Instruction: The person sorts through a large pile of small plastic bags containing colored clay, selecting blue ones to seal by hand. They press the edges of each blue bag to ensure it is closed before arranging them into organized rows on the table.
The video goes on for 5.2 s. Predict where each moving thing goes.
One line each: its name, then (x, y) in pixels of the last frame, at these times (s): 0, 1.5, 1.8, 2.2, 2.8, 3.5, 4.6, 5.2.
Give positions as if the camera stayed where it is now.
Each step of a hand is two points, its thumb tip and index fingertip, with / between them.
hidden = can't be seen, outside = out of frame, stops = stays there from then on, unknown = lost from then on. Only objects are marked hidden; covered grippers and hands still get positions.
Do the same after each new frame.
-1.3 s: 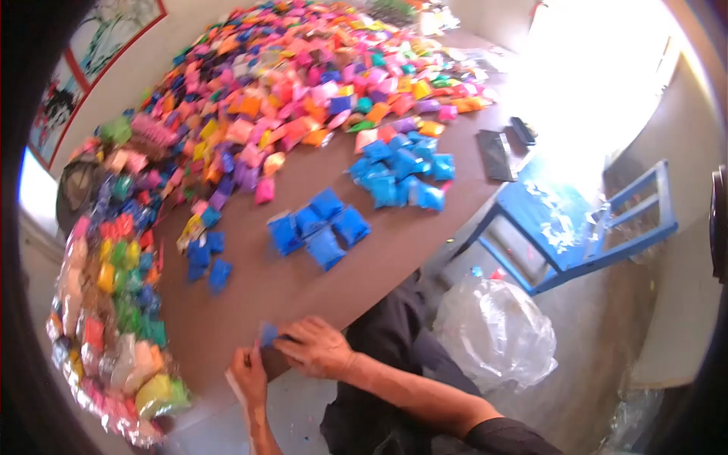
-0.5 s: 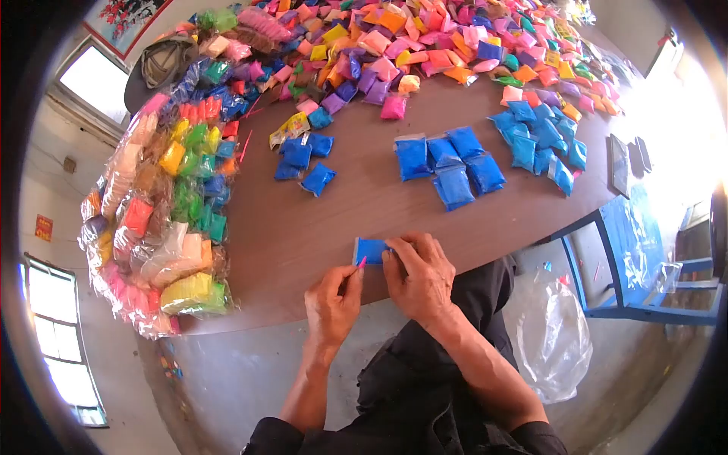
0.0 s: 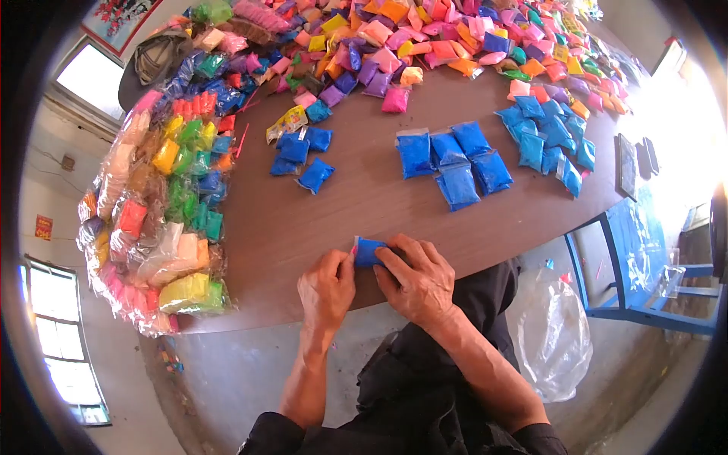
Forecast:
small pink plastic tool: (354, 251) (361, 236) (372, 242) (368, 242) (347, 247) (348, 249) (365, 237) (359, 245)
left hand: (349, 254)/(345, 258) (354, 236)/(348, 240) (363, 242)/(356, 246) (362, 245)/(356, 248) (343, 252)/(338, 257) (344, 254)/(337, 256) (361, 237)/(352, 243) (353, 246)/(346, 253)
right hand: (382, 267)/(382, 252) (384, 272)/(382, 258) (384, 273)/(383, 259) (384, 272)/(383, 259) (382, 274)/(381, 255) (370, 271)/(365, 255) stops

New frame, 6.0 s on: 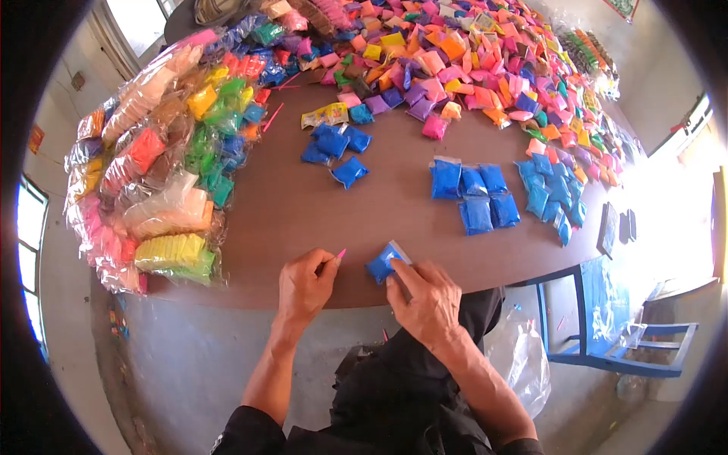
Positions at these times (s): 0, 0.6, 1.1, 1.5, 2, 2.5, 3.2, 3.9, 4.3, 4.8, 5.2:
blue clay bag: (387, 264) (382, 262) (381, 262) (380, 261) (378, 260) (380, 260) (382, 260) (380, 260) (377, 265) (392, 256) (444, 222)
small pink plastic tool: (340, 255) (359, 253) (361, 260) (359, 265) (365, 267) (363, 258) (373, 254) (372, 252) (367, 248) (346, 239) (346, 238)
left hand: (335, 259)/(330, 263) (355, 259)/(349, 262) (359, 267)/(354, 272) (359, 273)/(353, 276) (361, 272)/(356, 277) (357, 265)/(352, 270) (370, 261)/(363, 265) (368, 255)/(360, 261) (364, 251)/(356, 254) (343, 244)/(338, 245) (342, 244)/(337, 245)
right hand: (390, 286)/(398, 259) (393, 276)/(389, 258) (393, 275)/(391, 258) (392, 274)/(391, 258) (386, 282)/(388, 263) (385, 280)/(387, 261) (387, 279)/(391, 261) (393, 281)/(393, 261) (401, 276)/(395, 263) (392, 278)/(390, 260) (446, 248)/(439, 227)

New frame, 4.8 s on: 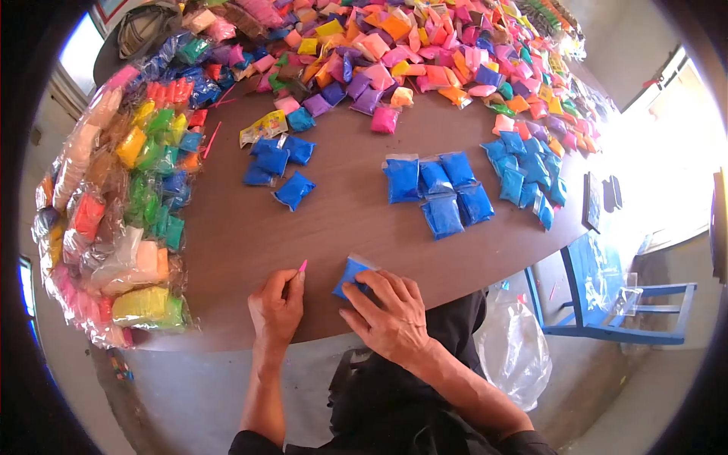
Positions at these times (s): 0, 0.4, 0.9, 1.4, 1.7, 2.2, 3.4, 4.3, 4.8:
blue clay bag: (354, 280) (407, 230) (407, 225) (406, 222) (406, 219) (409, 225) stops
right hand: (357, 305)/(349, 289) (412, 262)/(400, 241) (416, 256)/(408, 229) (411, 262)/(400, 237) (407, 258)/(399, 234) (407, 271)/(398, 250) (352, 278)/(342, 265) (354, 282)/(349, 266) (355, 280)/(349, 269)

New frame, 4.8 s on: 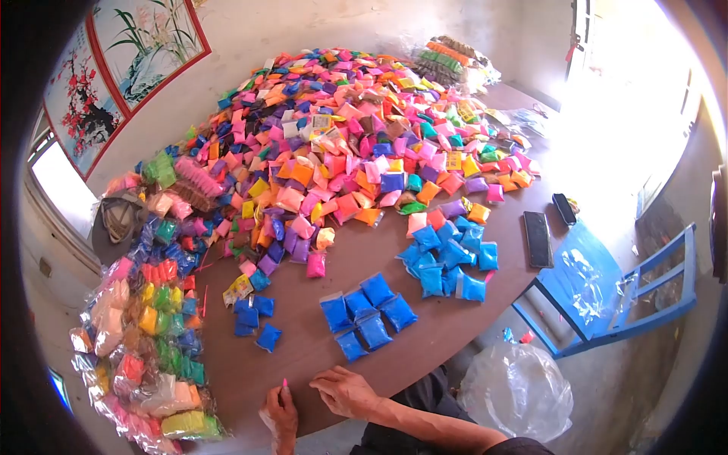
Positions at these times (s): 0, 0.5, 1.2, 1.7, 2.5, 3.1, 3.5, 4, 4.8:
blue clay bag: (268, 338) (268, 338) (268, 338) (268, 338) (265, 338) (276, 355) (273, 360) hidden hidden
left hand: (285, 388)/(283, 390) (285, 388)/(282, 389) (285, 387)/(283, 390) (287, 389)/(285, 392) (281, 388)/(280, 390) (273, 387)/(274, 392) stops
right hand: (322, 390)/(313, 384) (322, 392)/(313, 383) (322, 390)/(312, 383) (321, 391)/(311, 382) (273, 353)/(264, 337) (284, 367)/(274, 351) (274, 365)/(279, 358) (303, 390)/(310, 386) (308, 387)/(305, 377)

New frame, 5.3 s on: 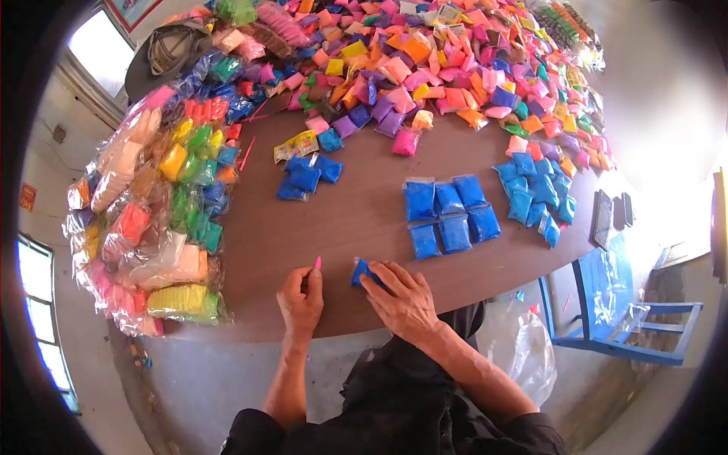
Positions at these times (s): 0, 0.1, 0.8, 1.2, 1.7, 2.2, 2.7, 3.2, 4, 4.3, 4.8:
small pink plastic tool: (317, 264) (321, 268) (353, 277) (344, 266) (354, 274) (354, 272) (352, 274) (354, 268) (351, 268) (336, 275) (362, 300)
left hand: (316, 270)/(313, 271) (320, 274)/(315, 271) (347, 285)/(345, 281) (340, 273)/(337, 273) (349, 281)/(346, 280) (350, 280)/(345, 280) (348, 282)/(345, 282) (350, 274)/(351, 268) (344, 274)/(343, 274) (333, 282)/(333, 282) (360, 304)/(354, 307)

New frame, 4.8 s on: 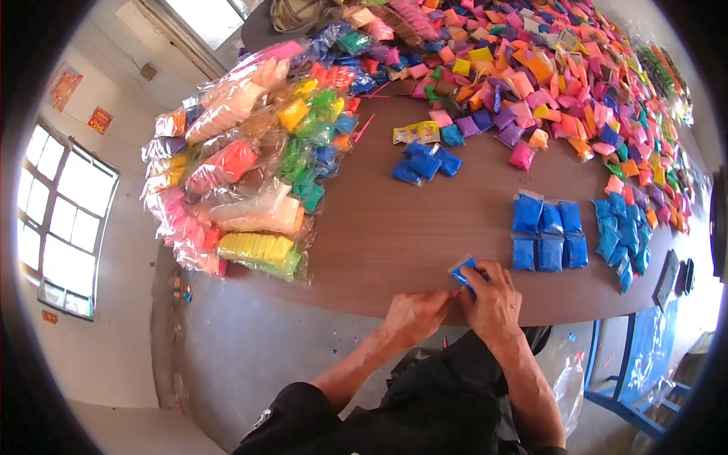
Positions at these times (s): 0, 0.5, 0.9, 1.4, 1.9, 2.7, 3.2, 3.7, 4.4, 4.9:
blue clay bag: (465, 273) (476, 279) (478, 283) (477, 278) (478, 277) (478, 277) (479, 277) (483, 278) stops
small pink plastic tool: (455, 293) (437, 279) (431, 259) (442, 265) (454, 263) (450, 262) (469, 276) (481, 271) (480, 262) (471, 280)
left hand: (452, 297)/(446, 299) (433, 284)/(431, 279) (426, 260)/(425, 256) (437, 268)/(432, 266) (450, 269)/(448, 266) (447, 270)/(445, 269) (462, 283)/(462, 280) (474, 279)/(475, 273) (473, 268)/(471, 265) (464, 285)/(465, 277)
right hand: (467, 290)/(466, 271) (469, 297)/(479, 270) (473, 306)/(482, 277) (477, 302)/(487, 283) (478, 300)/(485, 284) stops

